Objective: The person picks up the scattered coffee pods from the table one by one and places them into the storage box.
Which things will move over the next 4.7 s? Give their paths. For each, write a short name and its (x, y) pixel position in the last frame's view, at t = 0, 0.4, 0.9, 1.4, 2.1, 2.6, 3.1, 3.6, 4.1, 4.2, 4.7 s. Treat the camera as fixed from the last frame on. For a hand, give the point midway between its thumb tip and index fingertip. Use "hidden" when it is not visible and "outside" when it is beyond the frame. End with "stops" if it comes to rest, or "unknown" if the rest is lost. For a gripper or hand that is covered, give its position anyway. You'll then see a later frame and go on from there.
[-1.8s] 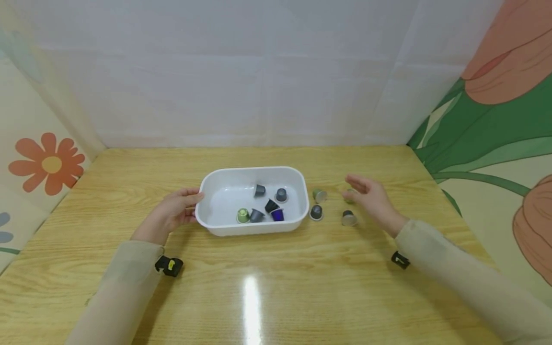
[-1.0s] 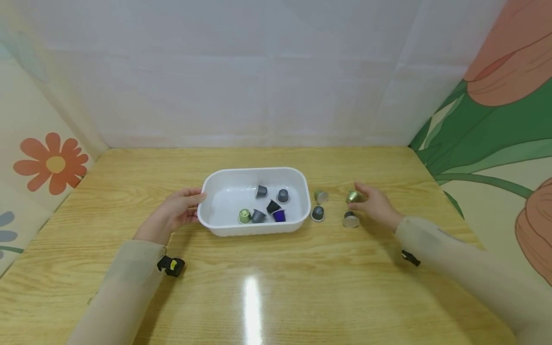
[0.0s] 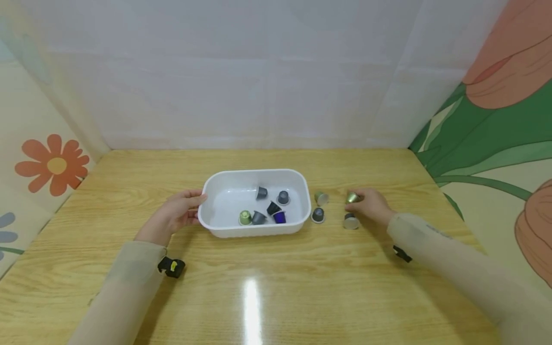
green coffee pod: (353, 198) (354, 194) (354, 187) (347, 182) (329, 175) (314, 172) (298, 171) (285, 172) (274, 172) (273, 172) (262, 177)
right hand: (338, 199) (338, 197) (339, 187) (333, 183) (315, 177) (299, 175) (283, 176) (270, 176) (259, 177) (258, 177) (246, 180)

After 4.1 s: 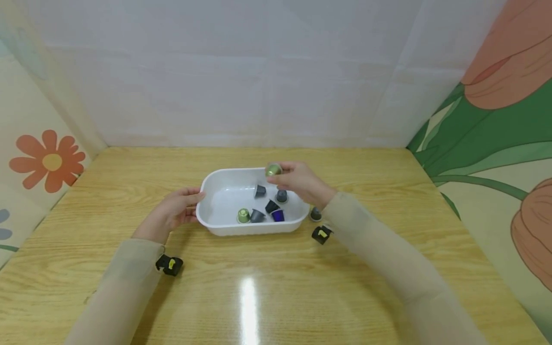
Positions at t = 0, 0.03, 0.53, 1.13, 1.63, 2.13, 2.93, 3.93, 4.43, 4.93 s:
green coffee pod: (273, 171) (272, 171) (261, 175) (249, 180) (237, 206) stops
right hand: (258, 176) (257, 176) (245, 178) (232, 183) (233, 182) (250, 179) (272, 178) (300, 178) (310, 180) (323, 183)

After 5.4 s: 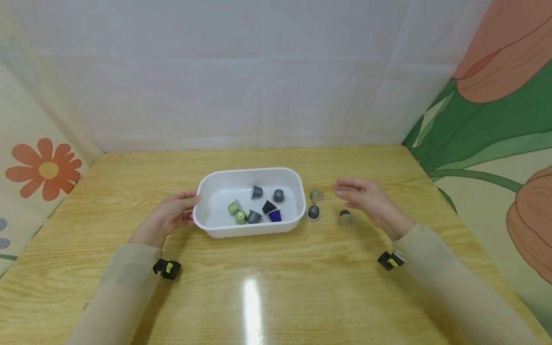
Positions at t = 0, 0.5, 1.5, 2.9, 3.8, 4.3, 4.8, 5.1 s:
dark gray coffee pod: (345, 218) (345, 218) (345, 214) (341, 211) (320, 199) (308, 194) (296, 190) (290, 189)
right hand: (327, 186) (332, 195) (331, 211) (326, 210) (306, 197) (294, 193) (282, 190) (276, 189)

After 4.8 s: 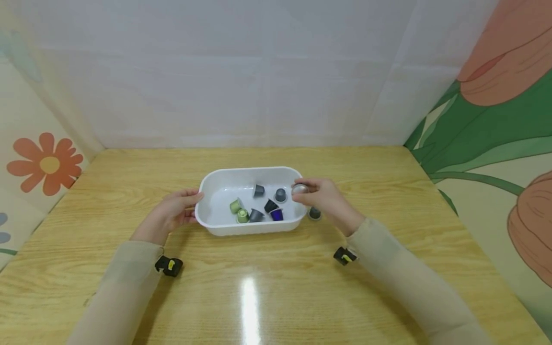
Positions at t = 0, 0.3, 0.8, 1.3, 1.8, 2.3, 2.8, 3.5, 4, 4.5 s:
dark gray coffee pod: (299, 190) (293, 189) (287, 186) (280, 186) (273, 185) (265, 184) (256, 184) (246, 179) (242, 177) (244, 198)
right hand: (285, 189) (279, 188) (271, 186) (264, 185) (257, 184) (250, 183) (241, 184) (233, 181) (229, 181) (231, 173)

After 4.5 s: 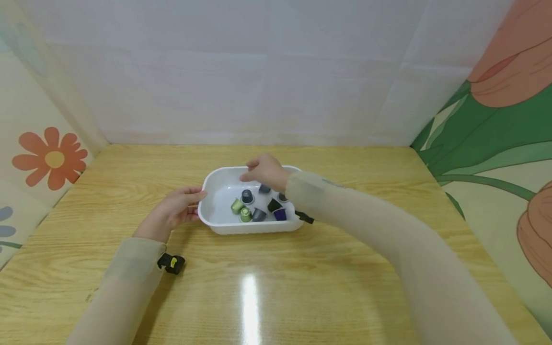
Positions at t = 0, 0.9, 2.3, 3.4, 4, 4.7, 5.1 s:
green coffee pod: hidden hidden (321, 196) (321, 194) (324, 192) (327, 183) (322, 177)
right hand: (234, 171) (274, 175) (310, 186) (306, 193) (311, 191) (315, 183) (308, 179)

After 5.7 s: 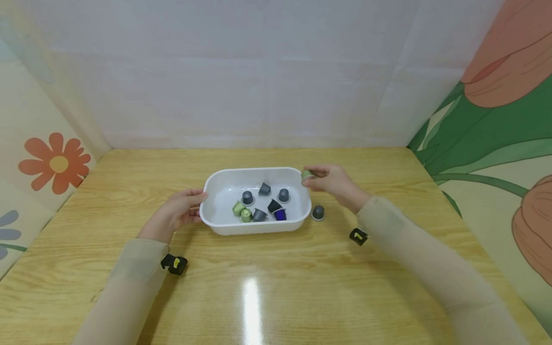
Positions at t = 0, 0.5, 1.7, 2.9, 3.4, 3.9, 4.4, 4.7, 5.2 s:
green coffee pod: (307, 175) (296, 175) (270, 182) (257, 201) stops
right hand: (295, 176) (285, 176) (258, 182) (287, 181) (302, 183) (310, 194) (308, 206) (307, 209) (306, 210)

